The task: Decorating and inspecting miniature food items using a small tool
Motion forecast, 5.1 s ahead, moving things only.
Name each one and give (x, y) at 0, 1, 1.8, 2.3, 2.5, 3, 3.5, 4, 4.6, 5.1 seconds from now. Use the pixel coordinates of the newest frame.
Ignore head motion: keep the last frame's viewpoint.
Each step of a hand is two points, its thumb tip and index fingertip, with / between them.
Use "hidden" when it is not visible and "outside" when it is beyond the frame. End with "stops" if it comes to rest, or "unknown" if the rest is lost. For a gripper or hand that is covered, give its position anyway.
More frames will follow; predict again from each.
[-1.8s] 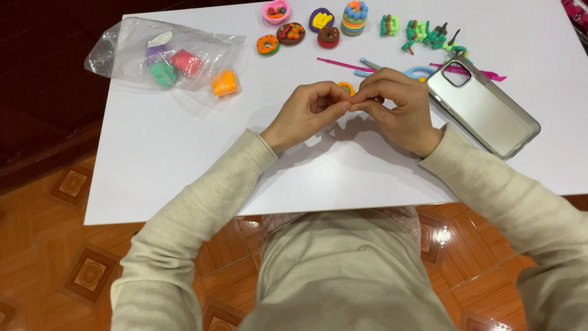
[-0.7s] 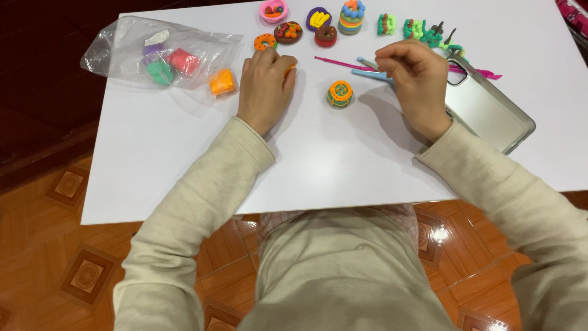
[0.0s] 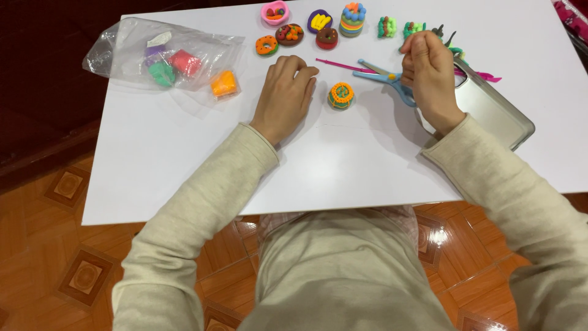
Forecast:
green and orange miniature clay cake: (341, 96) (342, 80) (333, 71) (329, 71) (327, 70) (311, 79) stops
left hand: (313, 78)/(315, 73) (336, 93)/(325, 50) (320, 79)/(323, 49) (322, 80)/(317, 50) (321, 79)/(313, 48) (313, 90)/(305, 57) (287, 93)/(291, 57) stops
right hand: (416, 35)/(405, 55) (381, 65)/(390, 47) (383, 60)/(390, 45) (381, 65)/(384, 48) (378, 65)/(377, 59) (346, 111)/(344, 103) (355, 127)/(341, 125) (355, 129)/(343, 131) (361, 124)/(341, 130) (366, 110)/(352, 110)

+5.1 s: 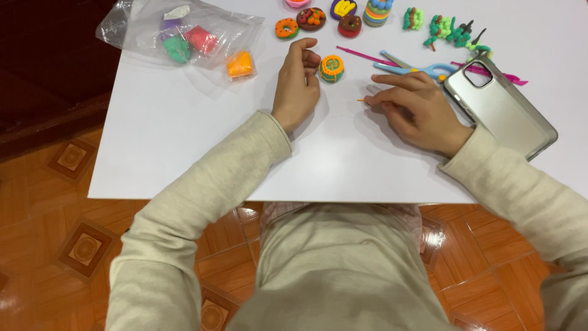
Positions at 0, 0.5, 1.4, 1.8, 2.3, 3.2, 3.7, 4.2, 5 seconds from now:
green and orange miniature clay cake: (332, 68) (332, 68) (332, 68) (332, 68) (332, 68) (332, 68) (332, 68) (332, 67) (357, 73)
thin orange clay strip: (362, 100) (361, 97) (362, 109) (362, 109) (362, 109) (359, 114) (368, 105) (365, 108) (372, 79)
left hand: (307, 79)/(316, 44) (308, 78)/(316, 44) (309, 79)/(317, 45) (310, 78)/(318, 45) (309, 79)/(317, 45) (306, 81)/(315, 45) (325, 88)/(326, 43) (332, 84)/(323, 36) (357, 86)/(343, 47)
right hand: (389, 102)/(374, 101) (382, 102)/(366, 98) (406, 93)/(377, 92) (395, 109)/(370, 119) (411, 102)/(388, 103) (378, 121)/(366, 122) (371, 116)/(377, 94) (374, 108)/(372, 105) (381, 74)/(384, 76)

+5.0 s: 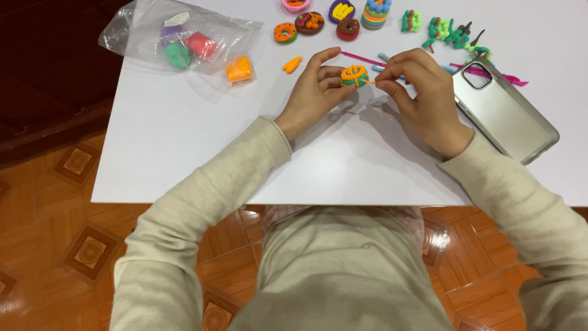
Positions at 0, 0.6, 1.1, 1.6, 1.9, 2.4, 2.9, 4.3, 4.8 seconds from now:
green and orange miniature clay cake: (355, 76) (357, 79) (340, 70) (325, 66) stops
left hand: (355, 89)/(341, 51) (355, 91)/(345, 53) (341, 84)/(332, 43) (363, 95)/(368, 75) (367, 95)/(367, 89) (337, 71)/(339, 72) (264, 20)/(268, 22) (342, 67)/(357, 76) (329, 63)/(341, 64)
right hand: (378, 77)/(381, 80) (380, 80)/(379, 82) (376, 89)/(378, 88) (375, 93)/(379, 92) (373, 90)/(375, 86) (339, 67)/(345, 67) (291, 64)/(288, 64) (350, 67)/(346, 61) (361, 64)/(366, 79)

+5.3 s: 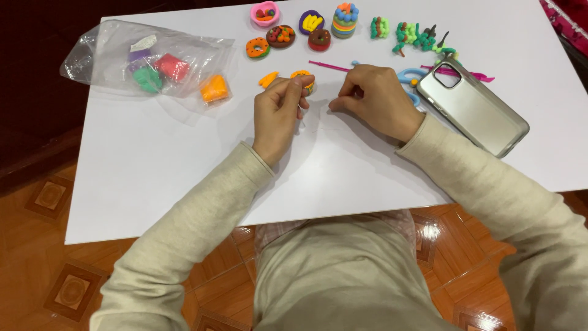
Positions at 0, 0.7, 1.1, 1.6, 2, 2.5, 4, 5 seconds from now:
left hand: (297, 81)/(312, 78) (308, 91)/(322, 92) (310, 93)/(324, 95) (309, 92)/(324, 95) (310, 95)/(325, 97) stops
right hand: (333, 101)/(340, 97) (341, 92)/(345, 93) (342, 95)/(345, 92) (347, 110)/(351, 109) (347, 104)/(351, 106) (346, 109)/(350, 110) (343, 120)/(340, 116) (342, 114)/(333, 106)

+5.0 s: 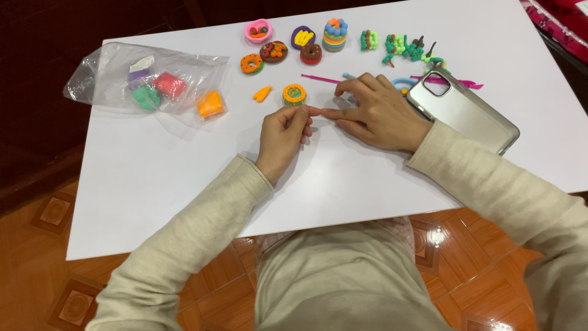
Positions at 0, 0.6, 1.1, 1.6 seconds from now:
right hand: (335, 126)/(325, 118) (333, 123)/(325, 118) (350, 102)/(333, 97) (338, 118)/(325, 109)

